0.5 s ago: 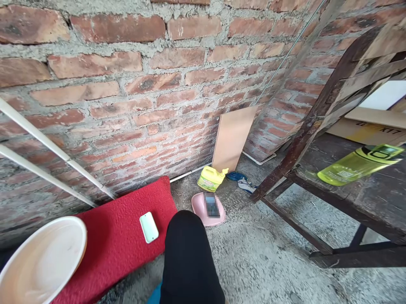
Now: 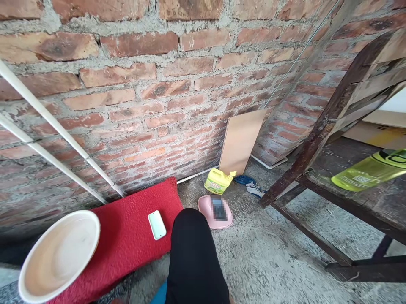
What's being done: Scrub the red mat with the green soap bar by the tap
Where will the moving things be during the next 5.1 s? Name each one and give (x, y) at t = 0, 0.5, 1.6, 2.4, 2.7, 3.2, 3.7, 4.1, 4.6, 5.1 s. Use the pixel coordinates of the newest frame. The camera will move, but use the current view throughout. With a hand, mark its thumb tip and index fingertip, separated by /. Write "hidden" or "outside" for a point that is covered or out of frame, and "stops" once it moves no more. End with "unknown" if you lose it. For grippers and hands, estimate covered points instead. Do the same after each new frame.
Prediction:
light green scrub brush: (157, 225) (157, 225) (126, 232) (120, 228) (155, 208) (133, 212) (115, 223) (149, 201) (151, 198) (130, 202)

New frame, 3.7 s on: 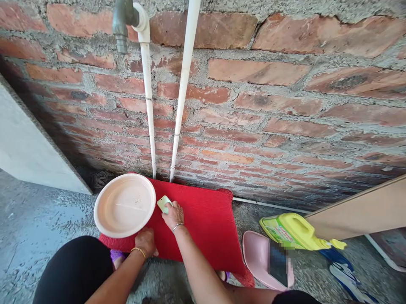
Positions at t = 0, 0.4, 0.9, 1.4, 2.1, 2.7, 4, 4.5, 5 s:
light green scrub brush: (165, 205) (203, 205) (206, 203) (182, 193) (177, 188) (165, 208) (185, 242) (192, 248) (201, 248)
right hand: (166, 213)/(167, 206) (196, 208)/(200, 206) (199, 206)/(203, 203) (180, 201)/(183, 196) (175, 195)/(178, 190) (166, 217)/(168, 210) (186, 258)/(187, 246) (192, 262)/(194, 252) (197, 261)/(200, 253)

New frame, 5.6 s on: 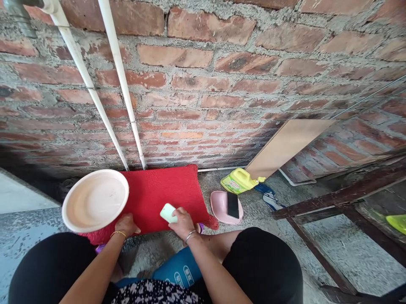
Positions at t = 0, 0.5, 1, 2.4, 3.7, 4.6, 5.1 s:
light green scrub brush: (169, 214) (192, 203) (201, 204) (181, 194) (181, 190) (153, 187) (181, 187)
right hand: (172, 225)/(171, 217) (188, 210)/(191, 208) (197, 209)/(200, 208) (175, 200)/(177, 196) (175, 194)/(180, 195) (152, 191)/(156, 190) (175, 193)/(180, 193)

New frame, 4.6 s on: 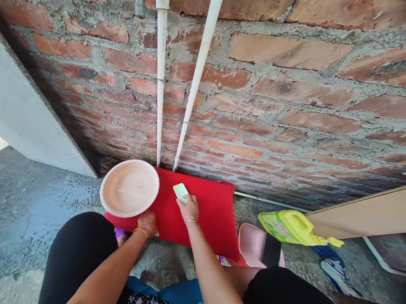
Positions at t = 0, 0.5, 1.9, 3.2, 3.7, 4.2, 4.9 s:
light green scrub brush: (181, 193) (213, 207) (197, 197) (174, 181) (177, 205) (182, 243) (164, 227)
right hand: (180, 198)/(184, 198) (206, 210)/(210, 213) (190, 201)/(195, 203) (170, 189)/(174, 189) unknown

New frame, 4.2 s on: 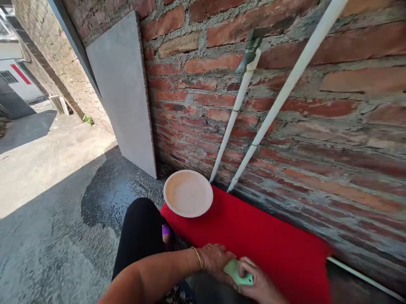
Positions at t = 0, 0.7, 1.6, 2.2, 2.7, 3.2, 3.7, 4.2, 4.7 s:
light green scrub brush: (238, 272) (216, 247) (226, 233) (228, 231) (248, 249) (273, 271) (258, 247) (253, 273) (232, 295)
left hand: (238, 290)/(236, 261) (220, 260)/(208, 243) (234, 246)/(221, 227) (237, 242)/(225, 224) (255, 264)/(243, 240) (276, 283)/(262, 255) (263, 258)/(251, 238) (259, 263)/(262, 273) (239, 294)/(233, 286)

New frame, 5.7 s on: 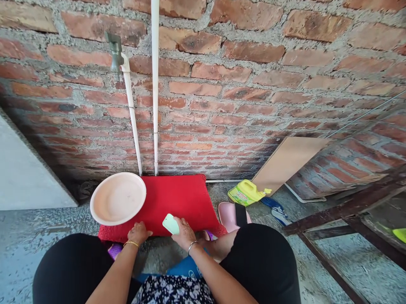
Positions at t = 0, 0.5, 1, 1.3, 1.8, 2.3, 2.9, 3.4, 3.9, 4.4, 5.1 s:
light green scrub brush: (171, 225) (193, 221) (213, 218) (186, 218) (185, 212) (194, 211) (204, 210) (212, 214) (191, 209) (195, 216) (185, 206)

